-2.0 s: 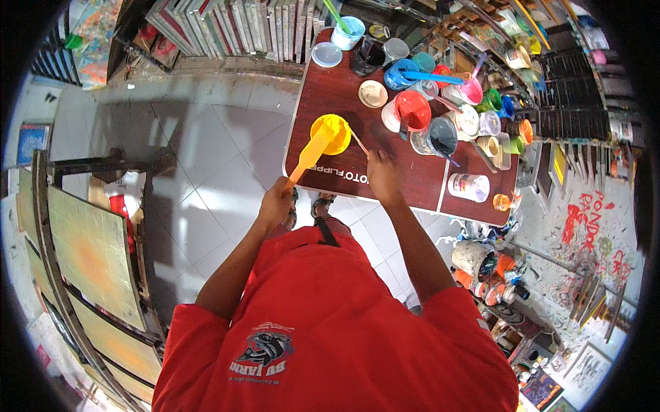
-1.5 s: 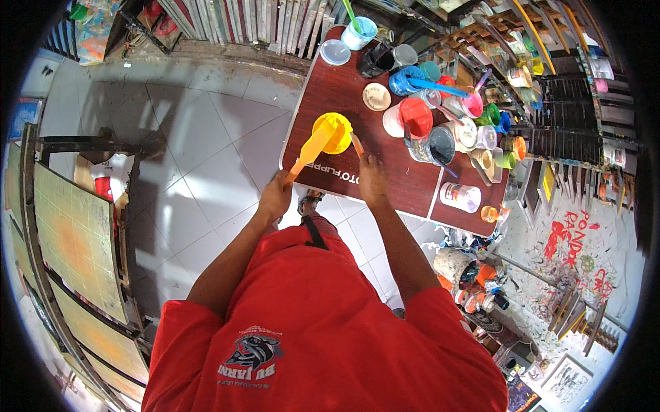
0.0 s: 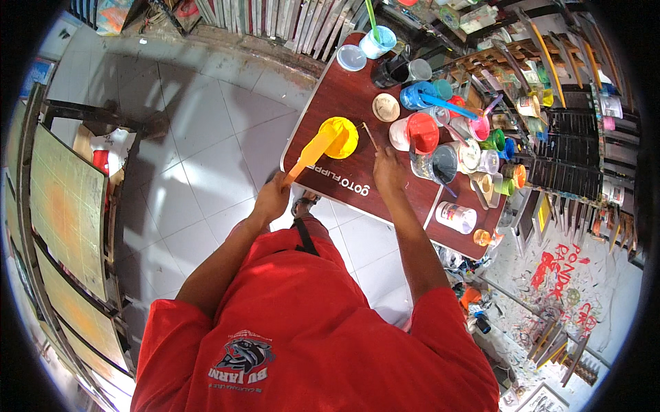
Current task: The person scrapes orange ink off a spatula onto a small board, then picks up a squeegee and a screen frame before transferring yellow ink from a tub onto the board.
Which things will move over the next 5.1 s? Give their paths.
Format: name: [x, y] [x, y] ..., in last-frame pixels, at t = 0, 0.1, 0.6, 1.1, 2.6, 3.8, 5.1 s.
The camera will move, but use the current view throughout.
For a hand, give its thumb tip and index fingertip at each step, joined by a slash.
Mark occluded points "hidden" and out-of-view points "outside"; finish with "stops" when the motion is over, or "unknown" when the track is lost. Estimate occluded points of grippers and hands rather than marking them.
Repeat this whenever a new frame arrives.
orange spatula with yellow ink: [312, 151] [312, 151] [312, 154] [308, 155] [317, 132] [312, 165] [291, 150]
flat orange squeegee card: [370, 138] [365, 138] [368, 138] [364, 146] [347, 189] [344, 167] [361, 143]
left hand: [284, 183]/[285, 181] [286, 186]/[286, 180] [287, 189]/[287, 183] [286, 189]/[284, 182] [304, 174]/[300, 171] [294, 188]/[294, 190] [275, 187]/[274, 194]
right hand: [380, 157]/[382, 149] [376, 158]/[378, 148] [377, 153]/[378, 145] [370, 162]/[373, 158] [362, 197]/[352, 190] [358, 173]/[347, 166] [366, 160]/[367, 154]

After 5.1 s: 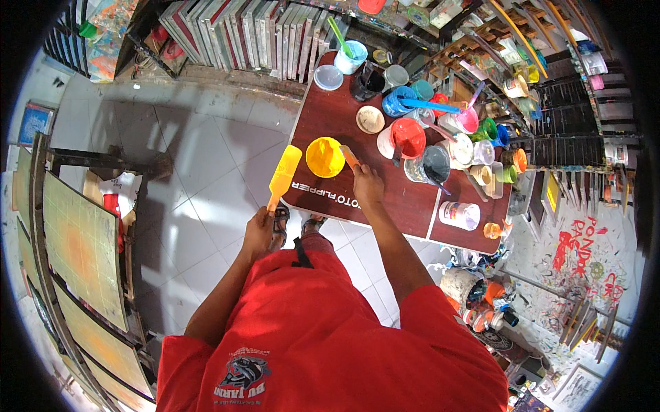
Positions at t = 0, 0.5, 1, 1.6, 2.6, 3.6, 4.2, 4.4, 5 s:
orange spatula with yellow ink: [283, 176] [281, 171] [277, 173] [272, 174] [331, 142] [316, 136] [345, 133] [353, 137] [315, 147]
flat orange squeegee card: [351, 159] [364, 160] [350, 179] [357, 190] [328, 192] [360, 182] [335, 194] [338, 190] [363, 182]
left hand: [272, 213]/[272, 219] [269, 207]/[270, 212] [268, 209]/[268, 216] [265, 212]/[266, 218] [311, 192]/[318, 187] [292, 178]/[291, 175] [314, 182]/[316, 178] [314, 187]/[314, 183] [293, 190]/[294, 189]
right hand: [358, 174]/[359, 168] [373, 173]/[374, 172] [361, 175]/[362, 170] [363, 185]/[364, 182] [343, 197]/[332, 191] [375, 190]/[366, 183] [353, 201]/[343, 195] [354, 197]/[343, 190] [377, 191]/[365, 180]

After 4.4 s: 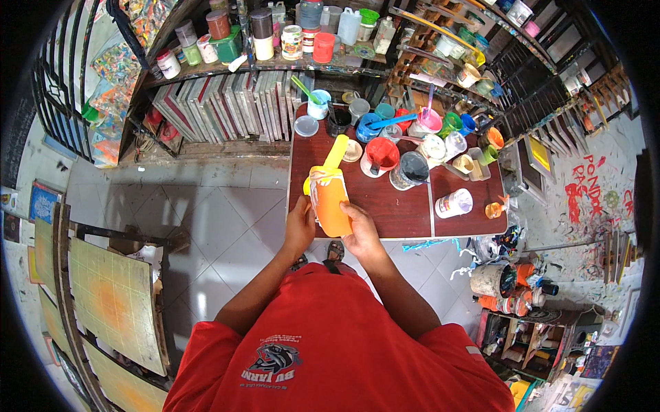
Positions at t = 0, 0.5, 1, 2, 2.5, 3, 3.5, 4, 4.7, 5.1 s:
orange spatula with yellow ink: [332, 161] [306, 177] [325, 155] [291, 200] [286, 205] [295, 192] [288, 188] [274, 212] [273, 217] [270, 219]
flat orange squeegee card: [331, 202] [348, 190] [330, 193] [355, 189] [356, 200] [349, 217] [354, 213] [352, 194] [344, 186] [343, 184]
left hand: [313, 208]/[313, 205] [297, 215]/[298, 214] [307, 207]/[308, 206] [281, 234]/[282, 233] [280, 238]/[283, 239] [282, 223]/[282, 217] [283, 223]/[279, 219] [273, 244]/[270, 243] [273, 248]/[271, 247] [272, 250]/[269, 247]
right hand: [345, 203]/[335, 201] [361, 192]/[350, 188] [345, 196]/[337, 193] [364, 195]/[364, 194] [364, 204]/[364, 205] [359, 220]/[353, 219] [361, 218]/[357, 217] [356, 203]/[358, 202] [354, 193]/[355, 191] [355, 194]/[352, 189]

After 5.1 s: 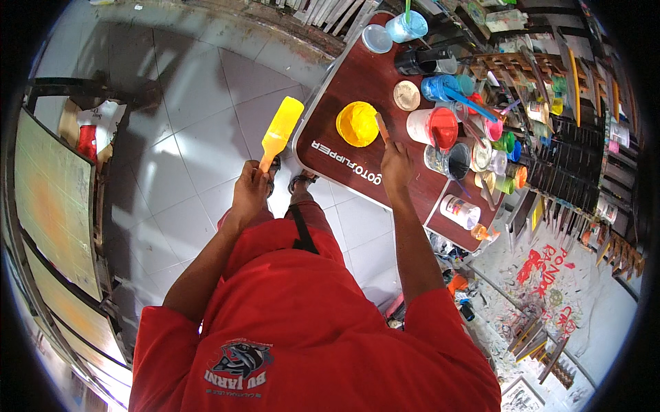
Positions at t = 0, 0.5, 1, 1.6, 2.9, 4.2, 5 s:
orange spatula with yellow ink: [278, 131] [273, 129] [273, 128] [269, 133] [258, 131] [371, 230] [412, 275]
flat orange squeegee card: [383, 129] [386, 127] [393, 132] [380, 123] [367, 153] [348, 324] [374, 351]
left hand: [266, 173]/[262, 167] [261, 173]/[256, 166] [261, 173]/[256, 166] [258, 176]/[254, 172] [249, 175]/[245, 171] [337, 231]/[341, 221] [397, 271]/[401, 266]
right hand: [390, 149]/[389, 141] [393, 146]/[394, 139] [399, 146]/[401, 143] [384, 144]/[385, 136] [382, 157]/[383, 153] [344, 329]/[345, 322] [370, 354]/[371, 350]

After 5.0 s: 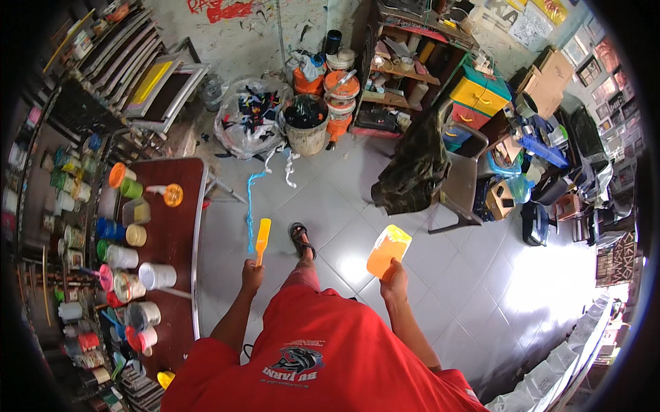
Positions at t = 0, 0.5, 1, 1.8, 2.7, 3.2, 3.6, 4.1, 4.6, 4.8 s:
orange spatula with yellow ink: [262, 240] [282, 129] [337, 79] stops
flat orange squeegee card: [389, 251] [377, 165] [375, 115] [373, 101] [249, 128] [196, 167] [204, 149] [253, 147] [267, 188] [272, 190]
left hand: [263, 267]/[256, 265] [273, 151]/[269, 147] [328, 92]/[326, 88] [320, 112]/[310, 108] [323, 308]/[326, 312] [311, 273]/[308, 278] [306, 290]/[311, 294] [268, 323]/[270, 327] [235, 371]/[237, 378] [228, 378]/[228, 386]
right hand: [394, 260]/[390, 254] [382, 170]/[377, 169] [380, 114]/[375, 118] [378, 101]/[375, 104] [259, 127]/[256, 131] [206, 159]/[201, 167] [213, 146]/[211, 149] [258, 148]/[259, 151] [269, 189]/[274, 194] [275, 189]/[280, 192]

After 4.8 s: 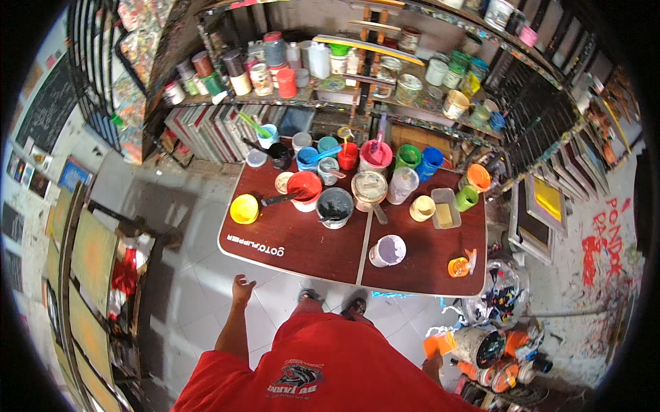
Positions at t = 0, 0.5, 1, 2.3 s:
flat orange squeegee card: [439, 344] [418, 363] [402, 381] [414, 390]
tub of yellow ink: [244, 209] [244, 209] [248, 210] [268, 232]
left hand: [256, 283]/[243, 275] [250, 244]/[235, 225] [261, 231]/[244, 208] [265, 249]/[259, 232]
right hand: [440, 349]/[436, 349] [416, 371]/[412, 370] [397, 391]/[398, 391] [412, 396]/[410, 394]

